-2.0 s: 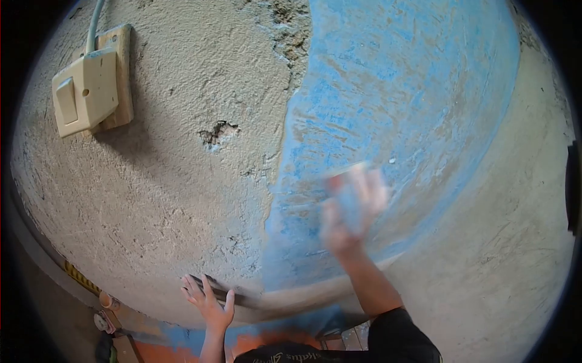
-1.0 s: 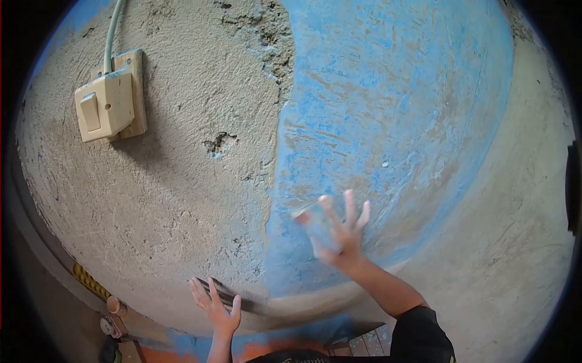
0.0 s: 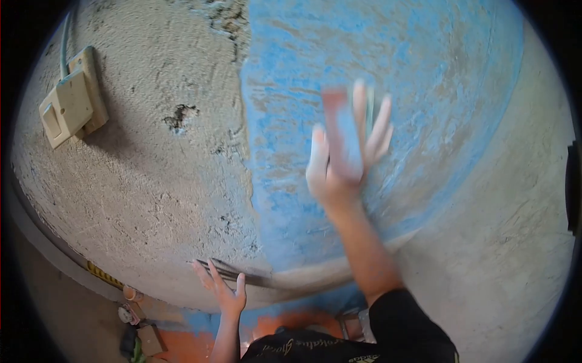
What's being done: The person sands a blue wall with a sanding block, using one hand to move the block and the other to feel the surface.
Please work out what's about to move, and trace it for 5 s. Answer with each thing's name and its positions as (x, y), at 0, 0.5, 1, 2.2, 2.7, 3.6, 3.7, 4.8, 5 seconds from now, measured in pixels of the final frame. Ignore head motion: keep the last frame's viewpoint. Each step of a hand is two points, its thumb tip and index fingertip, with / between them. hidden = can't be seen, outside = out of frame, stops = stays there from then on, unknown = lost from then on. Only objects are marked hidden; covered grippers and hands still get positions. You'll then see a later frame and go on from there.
sanding block with reddish sandpaper: (346, 130) (349, 212) (441, 181) (471, 186) (471, 160) (483, 150) (484, 152) (454, 97) (461, 60)
left hand: (239, 275)/(207, 260) (242, 277)/(207, 264) (274, 271)/(238, 262) (334, 253)/(303, 252) (344, 246)/(313, 244) (336, 248)/(307, 247) (338, 248)/(310, 246) (315, 140)/(349, 97) (304, 31)/outside
right hand: (319, 127)/(328, 97) (330, 208)/(336, 188) (403, 189)/(406, 174) (466, 185)/(466, 179) (463, 158)/(470, 145) (469, 148)/(475, 139) (476, 143)/(482, 136) (444, 113)/(442, 97) (436, 76)/(435, 51)

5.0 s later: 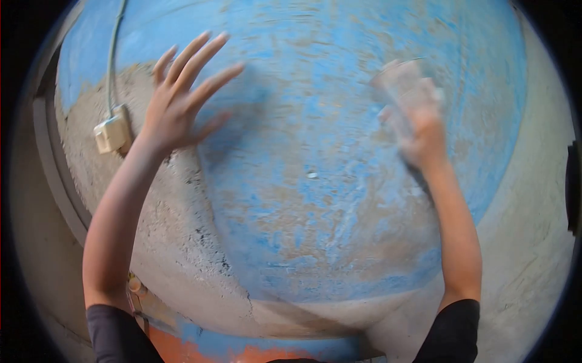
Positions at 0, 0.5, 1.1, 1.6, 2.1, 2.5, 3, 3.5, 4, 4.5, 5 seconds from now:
sanding block with reddish sandpaper: (405, 95) (309, 64) (268, 64) outside (289, 8) (365, 16) (332, 97) (323, 140) (389, 74) (443, 51) (454, 55)
left hand: (227, 107)/(241, 66) (213, 67)/(212, 18) (204, 57)/(210, 21) (199, 54)/(206, 20) (192, 52)/(203, 21) (190, 52)/(203, 21) (227, 65)/(227, 23) (273, 101)/(281, 52) (278, 117)/(271, 68) (279, 120)/(268, 70) (279, 126)/(267, 73)
right hand: (377, 121)/(369, 94) (281, 94)/(264, 60) (272, 83)/(238, 71) (312, 22)/outside (270, 38)/(256, 8) (334, 35)/(328, 8) (334, 127)/(309, 103) (334, 152)/(298, 157) (391, 94)/(366, 66) (429, 64)/(424, 28) (432, 65)/(429, 37)

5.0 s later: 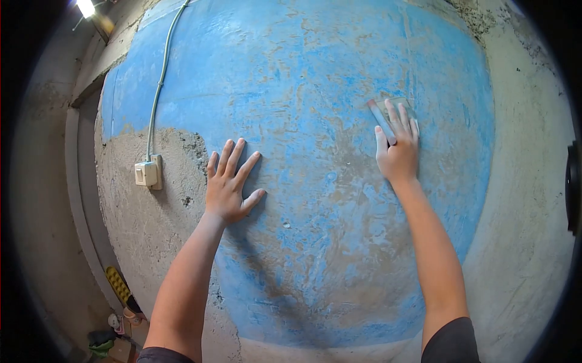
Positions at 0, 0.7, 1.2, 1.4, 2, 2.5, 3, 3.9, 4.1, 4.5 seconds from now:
sanding block with reddish sandpaper: (392, 120) (309, 185) (329, 150) (330, 152) (320, 167) (386, 138) (347, 161) (352, 177) (332, 200) (340, 212)
left hand: (263, 189)/(256, 152) (252, 198)/(251, 163) (251, 199)/(251, 165) (251, 199)/(251, 166) (250, 199)/(251, 167) (246, 196)/(252, 165) (275, 176)/(285, 143) (295, 186)/(288, 150) unknown
right hand: (374, 134)/(369, 111) (317, 201)/(291, 186) (320, 163)/(308, 139) (322, 163)/(310, 139) (323, 187)/(303, 162) (365, 148)/(366, 126) (337, 180)/(325, 163) (339, 190)/(329, 179) (327, 215)/(314, 209) (326, 234)/(316, 215)

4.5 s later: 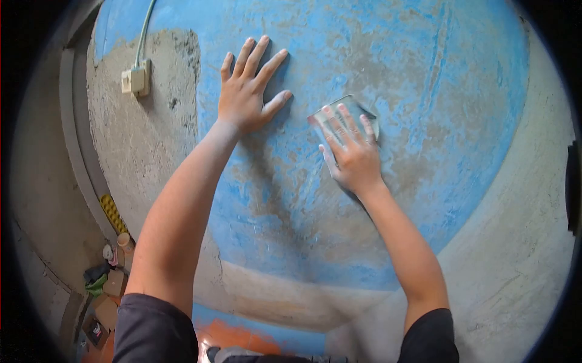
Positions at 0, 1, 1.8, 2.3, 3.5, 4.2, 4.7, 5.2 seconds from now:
sanding block with reddish sandpaper: (345, 124) (255, 232) (254, 215) (347, 238) (397, 235) (423, 235) (402, 230) (403, 230)
left hand: (287, 91)/(285, 52) (179, 219)/(161, 206) (179, 218)/(161, 203) (187, 227)/(178, 213) (256, 239)/(230, 225) unknown
right hand: (325, 148)/(317, 122) (237, 233)/(241, 217) (239, 218)/(244, 202) (331, 227)/(348, 220) (388, 239)/(398, 225) (409, 231)/(417, 221) (391, 232)/(394, 224) (391, 228)/(394, 221)

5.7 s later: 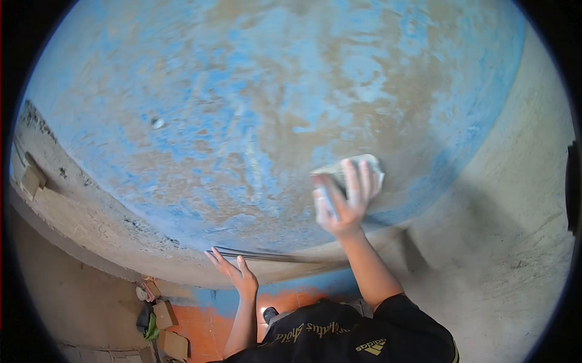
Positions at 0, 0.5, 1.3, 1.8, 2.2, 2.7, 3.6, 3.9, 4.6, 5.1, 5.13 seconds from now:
sanding block with reddish sandpaper: (346, 181) (306, 193) (214, 213) (217, 219) (348, 190) (365, 184) (408, 162) (402, 172) (414, 165) (406, 167) (418, 166)
left hand: (239, 256)/(212, 248) (175, 266)/(155, 261) (163, 262)/(147, 252) (165, 260)/(150, 252) unknown
right hand: (337, 191)/(346, 165) (276, 192)/(297, 167) (210, 215)/(199, 198) (208, 228)/(196, 212) (318, 190)/(341, 170) (355, 188)/(364, 167) (399, 168)/(406, 144) (389, 179)/(385, 156) (395, 173)/(395, 153) (393, 175)/(392, 157) (397, 173)/(398, 155)

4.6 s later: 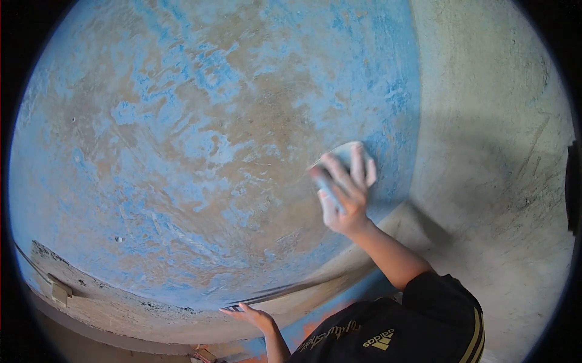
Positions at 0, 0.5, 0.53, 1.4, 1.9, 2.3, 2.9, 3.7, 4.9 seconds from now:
sanding block with reddish sandpaper: (337, 172) (331, 178) (343, 171) (294, 248) (315, 230) (312, 231) (368, 178) (379, 163) (339, 198)
right hand: (321, 190)/(311, 172) (323, 192)/(309, 177) (325, 188)/(313, 173) (276, 248)/(294, 226) (293, 233)/(310, 217) (296, 230)/(316, 211) (347, 189)/(359, 168) (348, 175)/(348, 153) (333, 208)/(328, 187)

